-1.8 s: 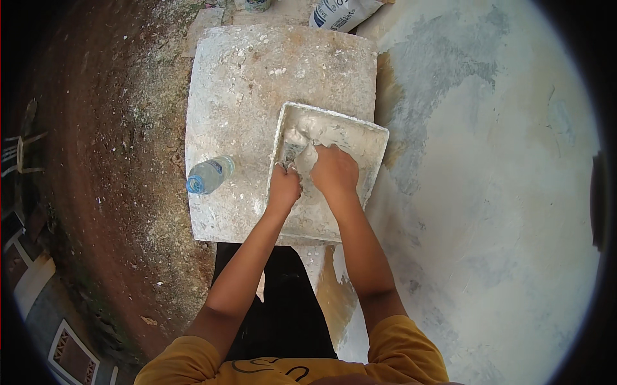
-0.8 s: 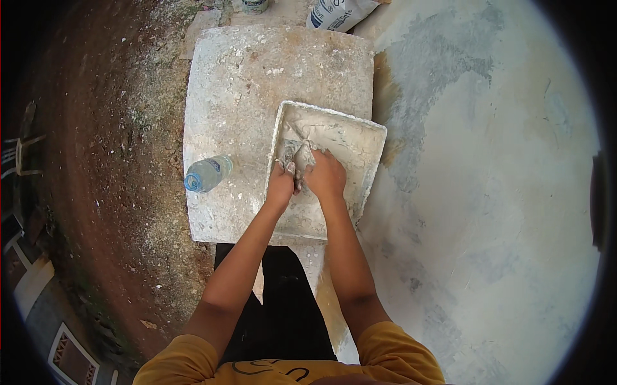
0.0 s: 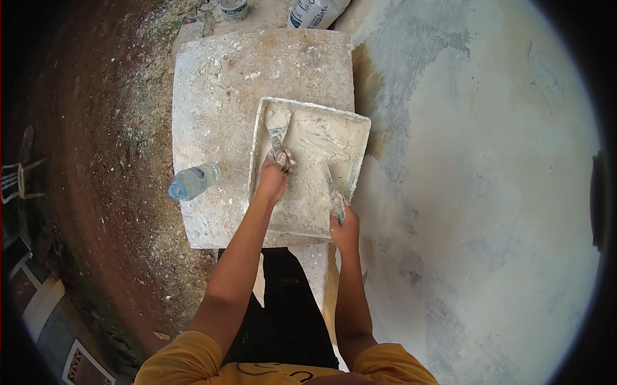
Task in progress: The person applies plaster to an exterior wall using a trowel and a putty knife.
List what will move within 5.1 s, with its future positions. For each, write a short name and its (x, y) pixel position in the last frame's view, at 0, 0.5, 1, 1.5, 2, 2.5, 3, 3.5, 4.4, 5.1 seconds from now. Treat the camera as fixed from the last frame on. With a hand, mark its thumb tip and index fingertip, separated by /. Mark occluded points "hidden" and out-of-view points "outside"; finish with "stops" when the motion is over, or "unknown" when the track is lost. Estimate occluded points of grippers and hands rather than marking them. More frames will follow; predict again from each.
wide plaster-covered putty knife: (278, 135) (305, 162) (295, 162) (292, 161) (292, 164) (310, 179) (354, 229) (359, 260) (392, 348) (358, 350)
narrow putty knife with gray-green handle: (334, 193) (334, 166) (331, 171) (317, 162) (317, 189) (332, 195) (392, 229) (399, 307) (437, 362) (405, 353)
left hand: (284, 158)/(285, 151) (304, 185)/(305, 173) (293, 179)/(297, 175) (292, 176)/(293, 174) (293, 175)/(296, 168) (309, 197)/(311, 178) (334, 258)/(345, 253) (326, 301)/(345, 291) (341, 377)/(355, 346) (309, 364)/(335, 359)
right hand: (333, 213)/(336, 202) (335, 188)/(342, 173) (330, 202)/(334, 189) (323, 192)/(326, 177) (325, 201)/(316, 198) (341, 206)/(330, 193) (384, 261)/(395, 247) (384, 332)/(388, 309) (412, 383)/(418, 360) (380, 362)/(398, 354)

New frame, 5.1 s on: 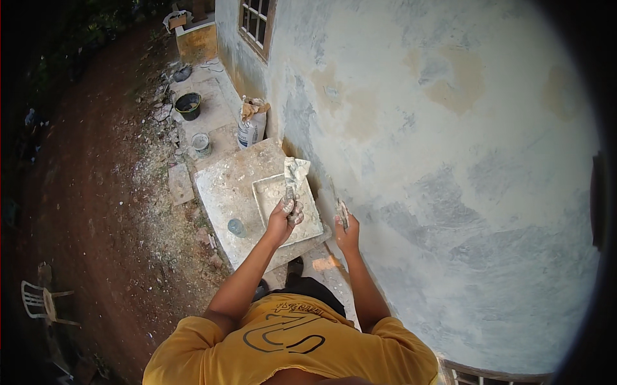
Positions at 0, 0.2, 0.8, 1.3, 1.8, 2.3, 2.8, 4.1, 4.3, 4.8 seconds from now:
wide plaster-covered putty knife: (293, 182) (313, 193) (421, 300) (444, 372) outside outside outside outside outside outside
narrow putty knife with gray-green handle: (340, 206) (344, 225) (412, 332) outside outside outside outside outside stops
left hand: (291, 200)/(298, 197) (309, 213)/(315, 210) (405, 315)/(412, 307) (431, 378)/(438, 375) outside outside outside outside outside outside
right hand: (337, 218)/(339, 209) (348, 240)/(341, 232) (411, 345)/(404, 336) outside outside outside outside outside outside outside

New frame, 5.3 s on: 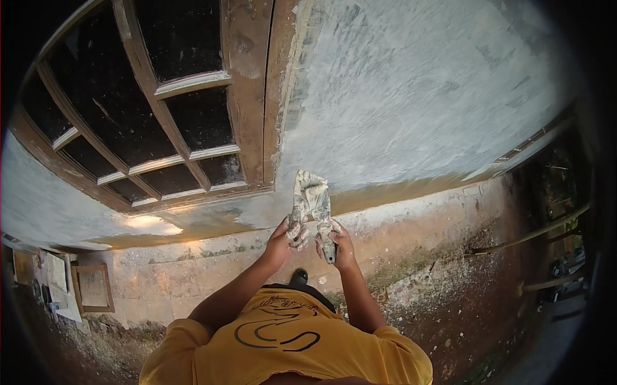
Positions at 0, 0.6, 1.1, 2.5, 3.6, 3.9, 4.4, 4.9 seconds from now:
wide plaster-covered putty knife: (302, 200) (300, 208) (291, 211) (280, 193) (288, 196) stops
narrow putty knife with gray-green handle: (323, 218) (323, 222) (315, 219) outside outside stops
left hand: (297, 225)/(304, 219) (296, 231)/(304, 226) (289, 227)/(296, 221) (277, 210)/(283, 208) (284, 214)/(289, 213) (283, 211)/(288, 210) stops
right hand: (333, 233)/(323, 225) (336, 235)/(325, 225) (328, 226)/(316, 223) outside outside outside outside outside

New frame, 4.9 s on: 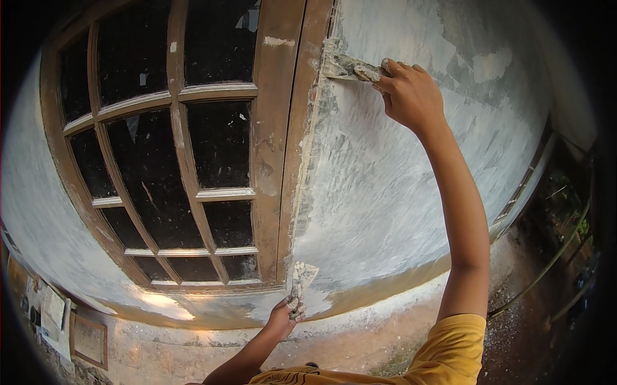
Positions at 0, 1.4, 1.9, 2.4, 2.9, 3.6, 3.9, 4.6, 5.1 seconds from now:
wide plaster-covered putty knife: (300, 286) (300, 288) (302, 288) (303, 287) (303, 288) (303, 289) (304, 290) (303, 281) (313, 281)
narrow putty knife with gray-green handle: (357, 69) (368, 52) (359, 64) (350, 75) (357, 62) (352, 81) (347, 86) (336, 308) (328, 315)
left hand: (296, 299)/(301, 298) (296, 304)/(300, 302) (298, 303)/(304, 300) (298, 302)/(303, 299) (299, 302)/(304, 301) (298, 303)/(302, 302) (299, 304)/(305, 302) (303, 302)/(307, 296) (311, 305)/(313, 293)
right hand: (389, 85)/(381, 85) (396, 68)/(393, 68) (391, 84)/(388, 82) (381, 95)/(379, 91) (385, 83)/(382, 78) (381, 101)/(382, 98) (376, 105)/(377, 102) (347, 306)/(336, 310) (340, 312)/(328, 318)

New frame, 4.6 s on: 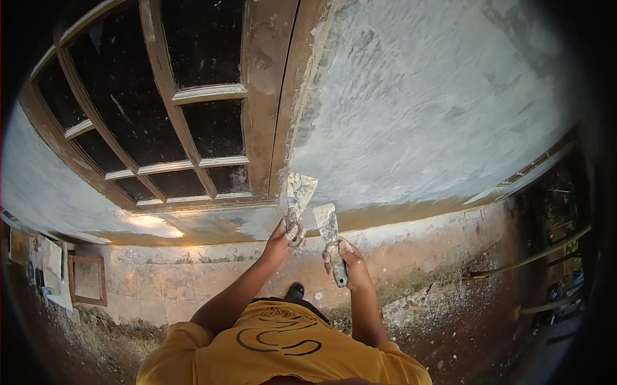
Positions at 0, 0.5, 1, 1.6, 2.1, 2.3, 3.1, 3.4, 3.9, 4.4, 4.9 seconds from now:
wide plaster-covered putty knife: (297, 202) (309, 204) (306, 210) (308, 216) (298, 205) (292, 196) (308, 208) (306, 210) (297, 210) (294, 204) (294, 203)
narrow putty knife with gray-green handle: (332, 240) (322, 246) (335, 226) (332, 207) (366, 204) (332, 241) (333, 224) (336, 218) outside outside outside
left hand: (295, 228)/(301, 220) (304, 232)/(307, 217) (302, 236)/(306, 223) (300, 239)/(311, 234) (292, 233)/(301, 224) (293, 227)/(298, 214) (302, 234)/(309, 224) (298, 235)/(308, 227) (292, 234)/(300, 227) (288, 225)/(297, 220) (288, 223)/(297, 218)
right hand: (344, 240)/(332, 242) (335, 246)/(321, 250) (349, 228)/(335, 230) (342, 224)/(336, 212) (365, 218)/(360, 212) (346, 242)/(332, 243) (346, 227)/(331, 226) (349, 220)/(332, 221) (433, 23)/(427, 11) outside outside

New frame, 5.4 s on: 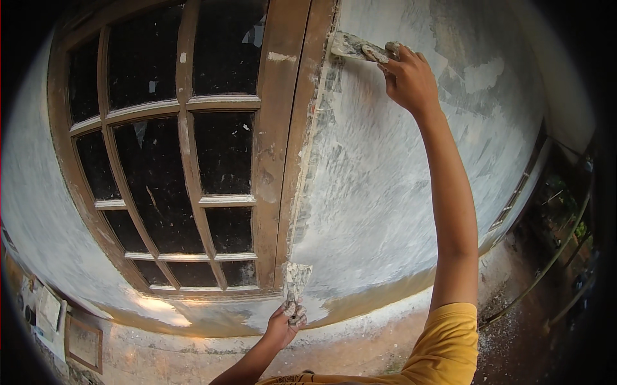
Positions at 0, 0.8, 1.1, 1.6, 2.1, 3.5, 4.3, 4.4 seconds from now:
wide plaster-covered putty knife: (296, 287) (295, 288) (295, 287) (299, 288) (298, 285) (300, 284) (319, 295) (320, 296)
narrow putty knife with gray-green handle: (364, 50) (361, 51) (365, 58) (352, 69) (371, 78) (339, 297) (325, 328) (325, 325)
left hand: (293, 305)/(300, 301) (293, 305)/(300, 301) (292, 305)/(298, 301) (295, 306)/(302, 302) (294, 303)/(300, 300) (299, 305)/(304, 298) (315, 325)/(314, 306) (315, 327)/(315, 309)
right hand: (390, 69)/(381, 65) (390, 69)/(383, 65) (391, 77)/(384, 74) (381, 87)/(377, 87) (391, 97)/(385, 94) (348, 296)/(338, 294) (333, 324)/(321, 326) (334, 322)/(321, 324)

